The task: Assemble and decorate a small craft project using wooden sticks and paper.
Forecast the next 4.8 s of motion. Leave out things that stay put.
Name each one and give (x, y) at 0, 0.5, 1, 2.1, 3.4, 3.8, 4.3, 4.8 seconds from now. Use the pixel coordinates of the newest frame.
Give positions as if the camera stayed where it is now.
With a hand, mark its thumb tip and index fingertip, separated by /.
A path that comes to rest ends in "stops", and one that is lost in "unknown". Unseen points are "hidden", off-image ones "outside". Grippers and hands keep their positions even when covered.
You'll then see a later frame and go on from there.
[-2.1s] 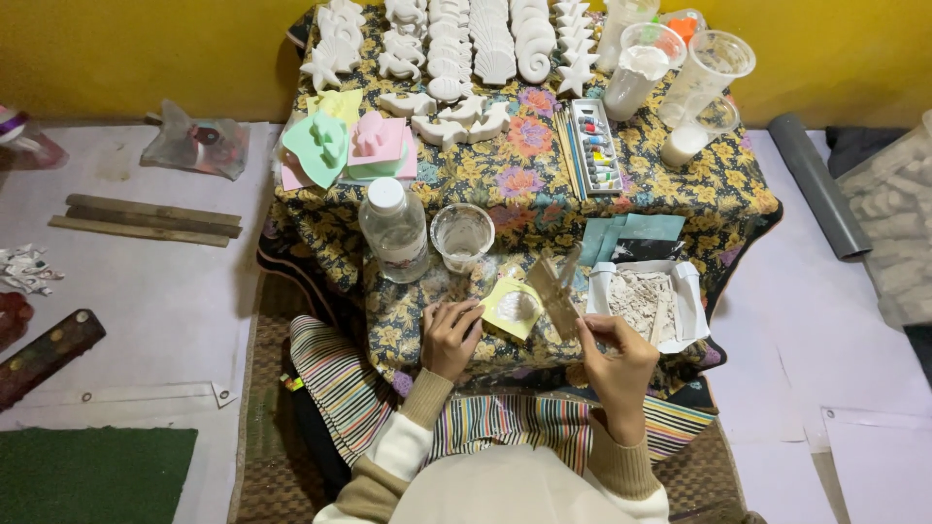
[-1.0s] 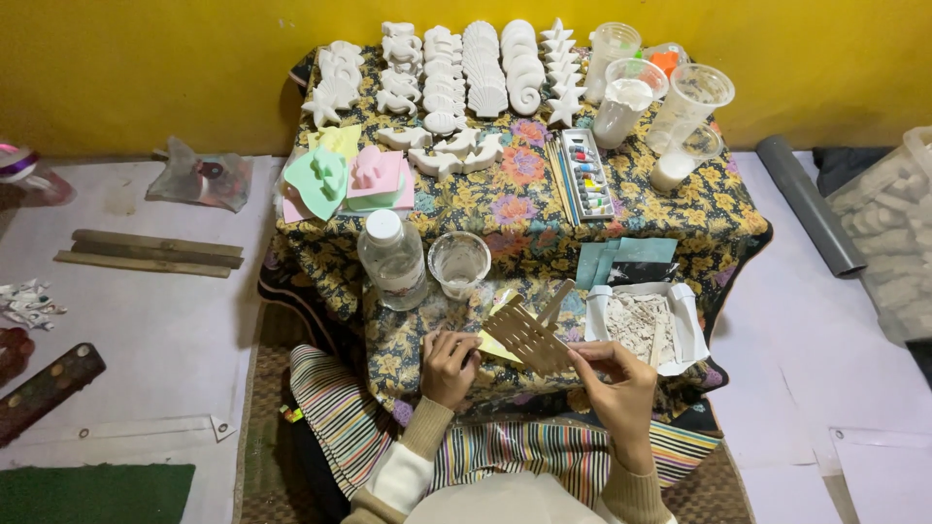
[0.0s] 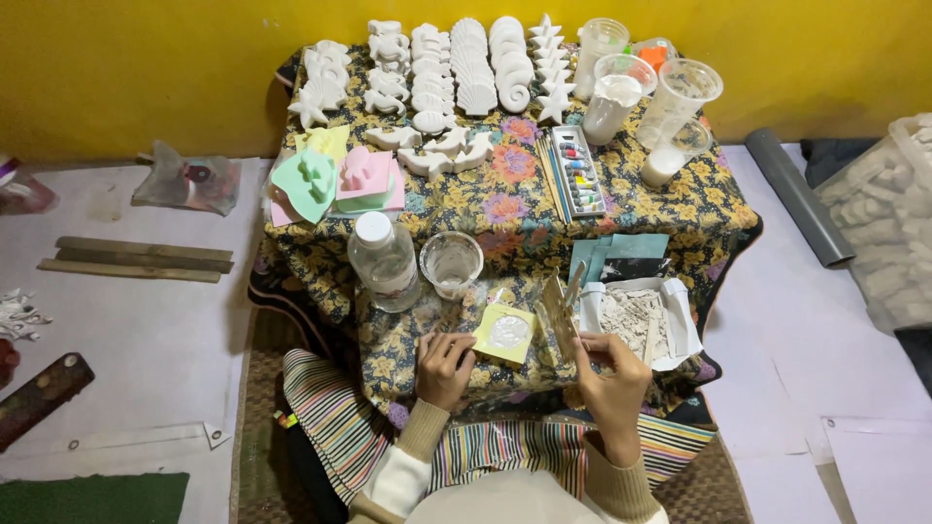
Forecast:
woven wooden stick fan: (561, 316) (537, 328) (523, 341) (571, 325) (563, 314) (538, 331) (548, 325) (536, 325)
right hand: (575, 343)/(578, 342) (568, 353)/(573, 345) (556, 355)/(570, 361) (590, 342)/(600, 355) (583, 336)/(590, 349) (563, 351)/(574, 361) (574, 340)/(585, 352) (564, 342)/(575, 348)

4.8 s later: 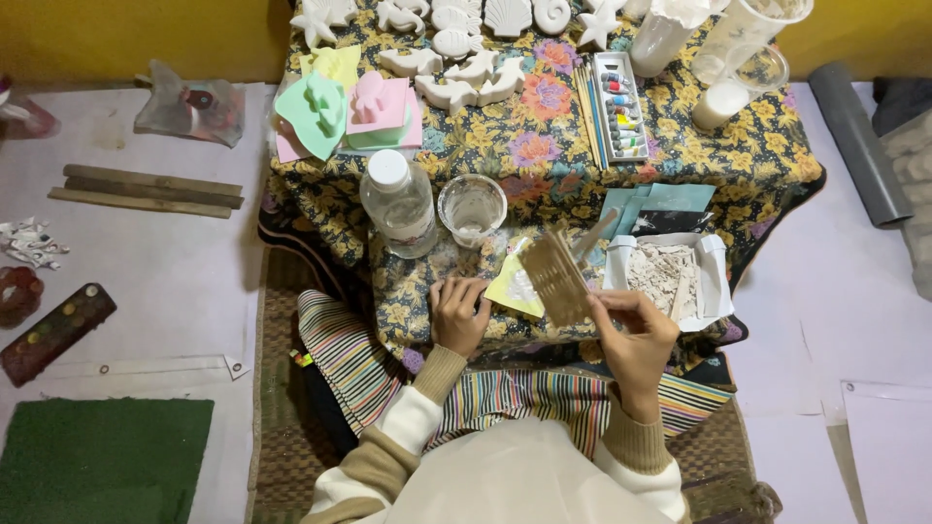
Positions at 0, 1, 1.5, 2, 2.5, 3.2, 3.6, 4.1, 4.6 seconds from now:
woven wooden stick fan: (556, 277) (584, 269) (567, 280) (526, 297) (524, 307) (569, 273) (592, 271) (561, 281) (560, 277)
left hand: (480, 292)/(488, 285) (484, 295)/(489, 285) (484, 297)/(490, 284) (483, 306)/(468, 265) (491, 300)/(491, 276) (483, 293)/(482, 271) (482, 291)/(481, 273) (482, 290)/(486, 279) (482, 290)/(486, 280)
right hand: (586, 296)/(597, 303) (602, 285)/(611, 295) (601, 287)/(615, 298) (568, 297)/(586, 303) (558, 330)/(558, 274) (587, 304)/(611, 249) (588, 307)/(607, 248) (577, 312)/(590, 257) (588, 310)/(599, 252)

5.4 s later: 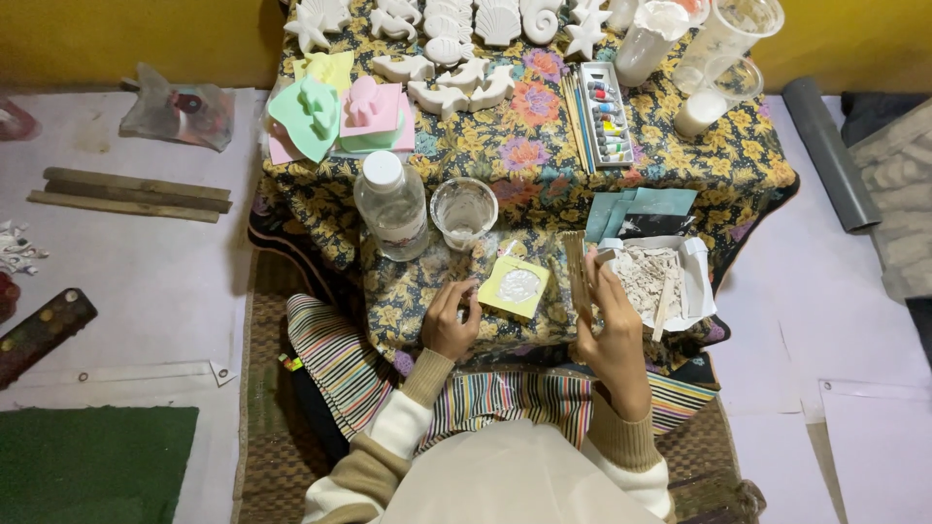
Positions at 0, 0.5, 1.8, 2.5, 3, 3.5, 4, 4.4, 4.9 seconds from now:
woven wooden stick fan: (578, 277) (568, 277) (552, 281) (571, 277) (571, 270) (546, 280) (544, 278) (540, 276) (589, 256)
right hand: (584, 311)/(590, 255) (575, 313)/(576, 255) (566, 314)/(574, 262) (581, 313)/(588, 260) (582, 304)/(575, 248) (574, 310)/(568, 254) (585, 309)/(573, 248) (579, 303)/(566, 242) (609, 287)/(597, 229)

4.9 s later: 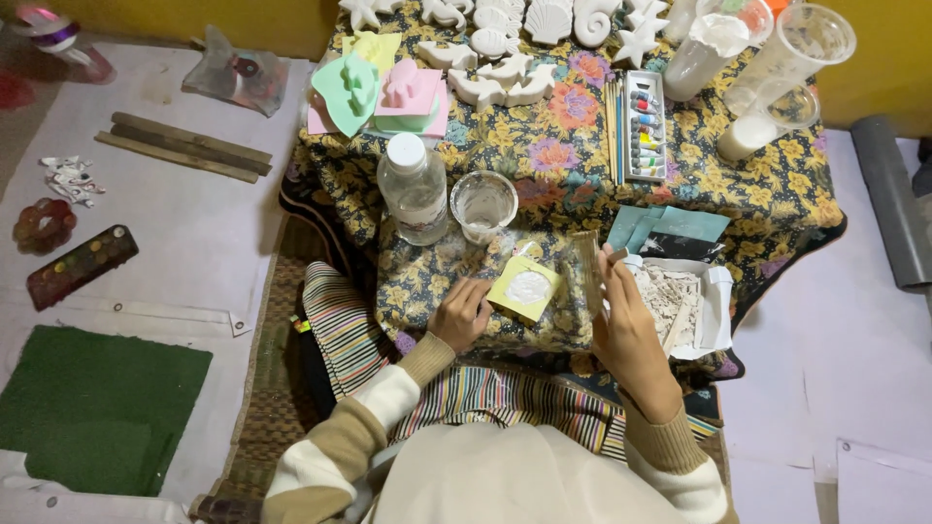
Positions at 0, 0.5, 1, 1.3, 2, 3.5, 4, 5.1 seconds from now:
woven wooden stick fan: (587, 274) (582, 275) (535, 290) (566, 273) (587, 269) (576, 277) (555, 281) (554, 283)
right hand: (604, 308)/(598, 248) (598, 313)/(593, 251) (569, 328)/(564, 259) (586, 312)/(584, 247) (588, 309)/(588, 244) (578, 299)/(588, 255) (570, 310)/(578, 260) (573, 302)/(576, 255)

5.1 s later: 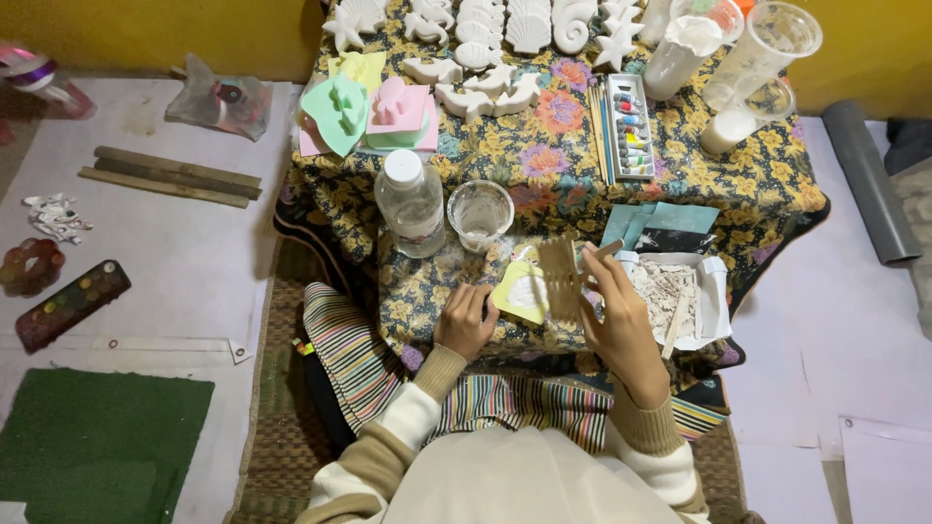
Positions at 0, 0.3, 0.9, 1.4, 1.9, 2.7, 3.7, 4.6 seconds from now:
woven wooden stick fan: (562, 281) (533, 297) (591, 261) (595, 267) (552, 288) (546, 288) (578, 271) (581, 262)
right hand: (582, 298)/(582, 252) (566, 301)/(566, 263) (588, 278)/(600, 243) (596, 287)/(605, 253) (575, 303)/(579, 266) (578, 296)/(578, 266) (588, 279)/(599, 256) (589, 282)/(590, 257)

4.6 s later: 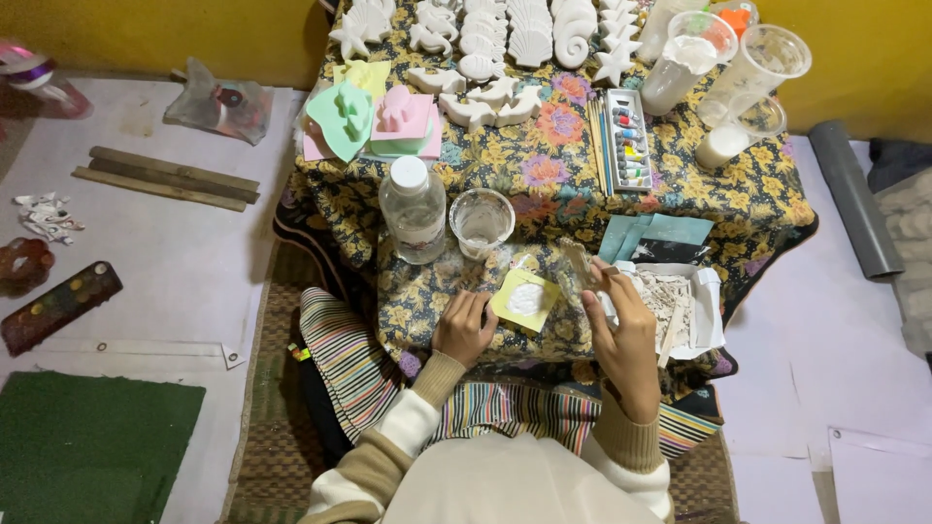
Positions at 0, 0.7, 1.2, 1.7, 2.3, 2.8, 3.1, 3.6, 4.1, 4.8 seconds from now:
woven wooden stick fan: (580, 271) (586, 271) (569, 283) (548, 297) (587, 277) (559, 284) (593, 273) (561, 289) (554, 296) (552, 298)

